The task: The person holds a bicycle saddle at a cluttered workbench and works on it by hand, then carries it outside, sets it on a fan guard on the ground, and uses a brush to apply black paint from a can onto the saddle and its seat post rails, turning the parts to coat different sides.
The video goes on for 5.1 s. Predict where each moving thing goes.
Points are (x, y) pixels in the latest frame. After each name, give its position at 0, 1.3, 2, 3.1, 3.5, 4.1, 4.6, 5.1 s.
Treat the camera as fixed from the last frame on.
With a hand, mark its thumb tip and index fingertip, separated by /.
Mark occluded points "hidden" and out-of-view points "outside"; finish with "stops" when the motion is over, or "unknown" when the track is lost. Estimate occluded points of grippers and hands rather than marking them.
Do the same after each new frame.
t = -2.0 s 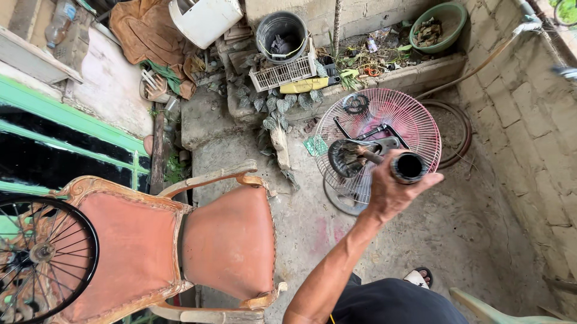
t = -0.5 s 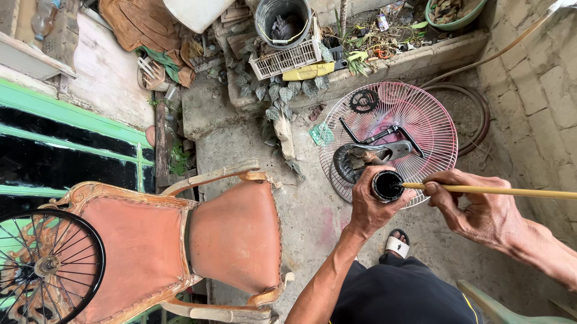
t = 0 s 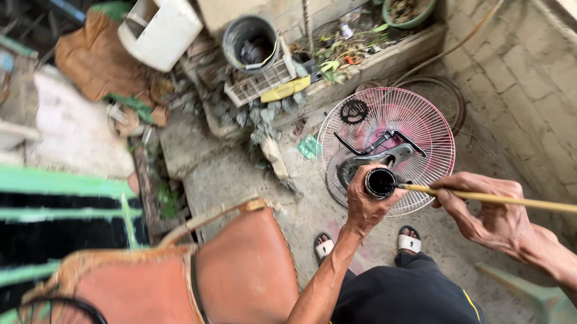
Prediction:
small can of black paint: (380, 183) (339, 193) (344, 177) (346, 183) (346, 185) (348, 186) stops
long thin yellow-handled paintbrush: (487, 197) (446, 250) (416, 228) (413, 221) (418, 213) (409, 201) (412, 204) (411, 212)
left hand: (405, 189)/(385, 169) (358, 202)/(348, 184) (360, 189)/(354, 167) (361, 196)/(356, 173) (361, 198)/(357, 175) (363, 200)/(358, 175) stops
right hand: (440, 194)/(436, 183) (417, 221)/(417, 214) (393, 196)/(399, 189) (393, 193)/(398, 186) (402, 187)/(404, 177) (396, 182)/(401, 175) (397, 183)/(401, 175) (392, 187)/(393, 178)

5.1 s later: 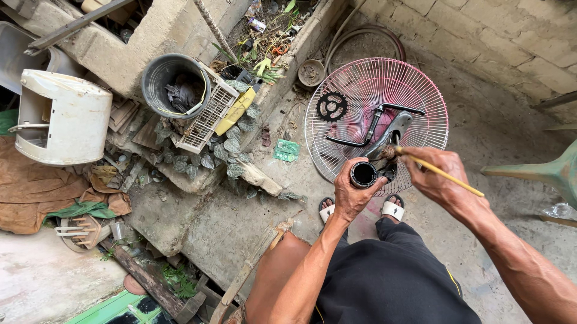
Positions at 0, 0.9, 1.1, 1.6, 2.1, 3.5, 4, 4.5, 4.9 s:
small can of black paint: (363, 175) (365, 174) (365, 175) (364, 175) (365, 174) (368, 175) (370, 172) stops
long thin yellow-handled paintbrush: (436, 170) (446, 155) (448, 146) (452, 136) (438, 137) (453, 127) (489, 145) (484, 166) (473, 173)
left hand: (386, 180)/(366, 160) (387, 181)/(367, 162) (387, 180)/(368, 161) (387, 181)/(367, 161) (388, 180)/(368, 161) (391, 180)/(372, 163) (393, 179)/(373, 162) (398, 180)/(379, 162) (398, 181)/(377, 161)
right hand: (404, 157)/(401, 147) (406, 150)/(403, 142) (412, 145)/(410, 139) (409, 143)/(410, 139) (407, 143)/(408, 137) (415, 136)/(415, 134) (431, 148)/(427, 143) (412, 169)/(410, 160) (408, 171)/(407, 164)

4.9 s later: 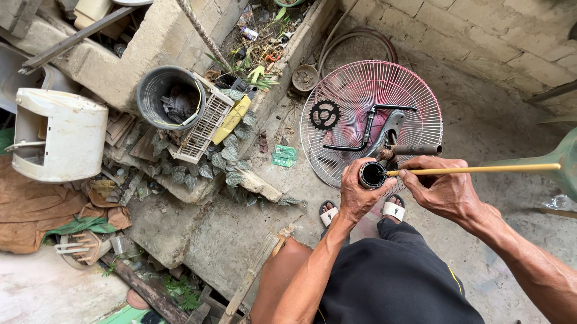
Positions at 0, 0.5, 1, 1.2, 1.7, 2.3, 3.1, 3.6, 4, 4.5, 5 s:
small can of black paint: (372, 175) (370, 175) (363, 172) (356, 171) (361, 177) (367, 179) stops
long thin yellow-handled paintbrush: (469, 170) (476, 176) (481, 186) (487, 191) (448, 171) (458, 159) (458, 177) (447, 186) (452, 182) (443, 190) (439, 198)
left hand: (395, 182)/(374, 162) (393, 183)/(374, 162) (385, 180)/(368, 161) (378, 178)/(363, 161) (383, 184)/(367, 166) (388, 188)/(371, 170) stops
right hand: (404, 172)/(403, 164) (410, 173)/(409, 164) (423, 176)/(421, 173) (437, 172)/(434, 170) (409, 154)/(412, 150) (416, 150)/(419, 150) (413, 162)/(417, 158) (412, 164)/(414, 161) (414, 160)/(417, 156) (411, 166)/(413, 161) (406, 172)/(407, 167)

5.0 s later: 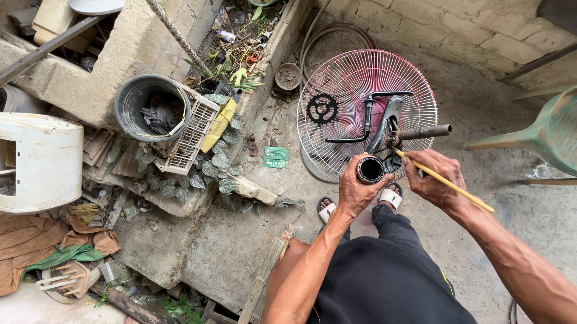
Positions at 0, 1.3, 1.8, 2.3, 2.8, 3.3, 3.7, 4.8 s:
small can of black paint: (371, 170) (372, 170) (374, 170) (376, 171) (379, 169) (388, 168) stops
long thin yellow-handled paintbrush: (443, 179) (450, 170) (449, 175) (434, 181) (465, 124) (377, 82) (361, 98) (398, 99)
left hand: (394, 176)/(375, 159) (395, 176)/(375, 159) (396, 177)/(376, 159) (399, 180)/(379, 160) (403, 177)/(381, 157) (411, 176)/(390, 157) stops
right hand: (407, 158)/(407, 153) (416, 150)/(417, 143) (413, 154)/(411, 149) (404, 161)/(404, 153) (414, 126)/(416, 125) (377, 107)/(391, 106) (371, 115)/(386, 116) (391, 122)/(399, 123)

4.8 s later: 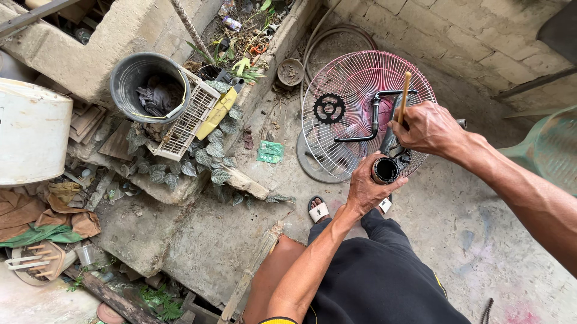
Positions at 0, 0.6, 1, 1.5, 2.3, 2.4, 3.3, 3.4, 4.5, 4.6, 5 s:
small can of black paint: (385, 170) (386, 168) (389, 170) (390, 170) (389, 167) (389, 167) (388, 165) (387, 166) (396, 173) stops
long thin yellow-handled paintbrush: (403, 103) (451, 135) (459, 143) (446, 159) (436, 54) (425, 54) (390, 51) (399, 55) (444, 184) (439, 186) (434, 188)
left hand: (406, 181)/(388, 163) (410, 181)/(391, 157) (410, 183)/(391, 160) (411, 184)/(392, 157) (412, 176)/(391, 159) (413, 175)/(390, 158) (413, 173)/(388, 153) (411, 174)/(387, 154) (417, 190)/(401, 157) stops
right hand: (394, 126)/(402, 128) (414, 140)/(412, 135) (418, 142)/(420, 136) (414, 149)/(418, 143) (409, 94)/(413, 98) (403, 95)/(408, 100) (388, 93)/(395, 96) (392, 94)/(399, 98) (418, 167)/(414, 155) (415, 168)/(413, 153) (412, 165)/(415, 156)

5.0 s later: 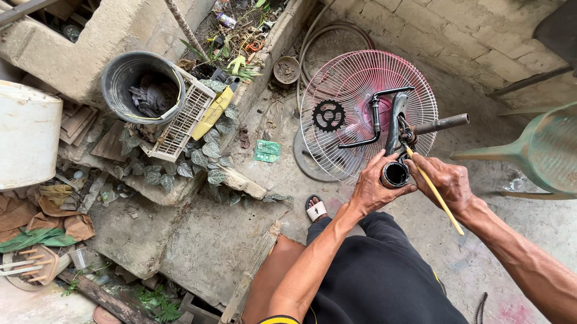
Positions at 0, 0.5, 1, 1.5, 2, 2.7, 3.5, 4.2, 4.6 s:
long thin yellow-handled paintbrush: (433, 188) (442, 187) (442, 185) (453, 176) (436, 170) (477, 87) (421, 47) (453, 115) (458, 155)
left hand: (415, 193)/(398, 158) (415, 192)/(400, 156) (416, 193)/(399, 157) (415, 192)/(398, 156) (416, 191)/(400, 155) (419, 190)/(400, 155) (425, 187)/(403, 154) (414, 188)/(394, 156) (408, 191)/(388, 156)
right hand: (411, 165)/(414, 156) (419, 165)/(422, 158) (417, 163)/(419, 154) (427, 155)/(426, 144) (413, 162)/(409, 149) (431, 109)/(432, 105) (401, 88)/(406, 90) (422, 120)/(420, 115) (424, 142)/(423, 135)

